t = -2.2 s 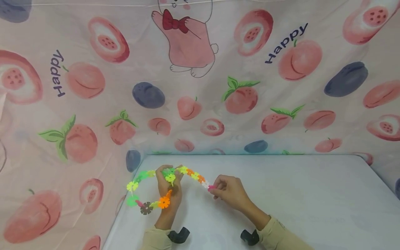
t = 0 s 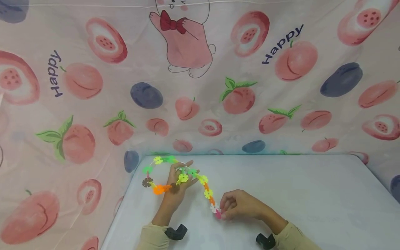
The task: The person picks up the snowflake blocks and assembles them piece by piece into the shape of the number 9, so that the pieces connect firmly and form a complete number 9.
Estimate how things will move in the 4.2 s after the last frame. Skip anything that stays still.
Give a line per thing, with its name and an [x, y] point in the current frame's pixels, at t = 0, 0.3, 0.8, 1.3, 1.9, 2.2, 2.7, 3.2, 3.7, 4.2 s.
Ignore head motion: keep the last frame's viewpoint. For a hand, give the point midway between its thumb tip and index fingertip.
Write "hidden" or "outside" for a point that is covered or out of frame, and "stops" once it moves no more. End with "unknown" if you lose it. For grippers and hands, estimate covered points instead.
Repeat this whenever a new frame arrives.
multicolored snowflake block number 9: [183, 178] [185, 179] [193, 182] [210, 192] [217, 198] [218, 196] [222, 187] [232, 184] [238, 197] hidden
left hand: [191, 170] [194, 172] [205, 177] [218, 187] [224, 195] [227, 197] [226, 202] [223, 222] [226, 227] unknown
right hand: [222, 212] [222, 211] [224, 195] [222, 171] [222, 169] [225, 168] [233, 162] [244, 162] [244, 172] unknown

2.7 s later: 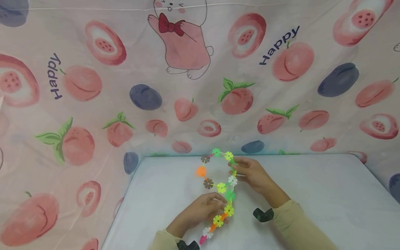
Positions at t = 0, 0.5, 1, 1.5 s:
multicolored snowflake block number 9: [221, 187] [231, 185] [237, 197] hidden
left hand: [225, 202] [222, 223] [226, 227] unknown
right hand: [232, 163] [243, 162] [244, 172] unknown

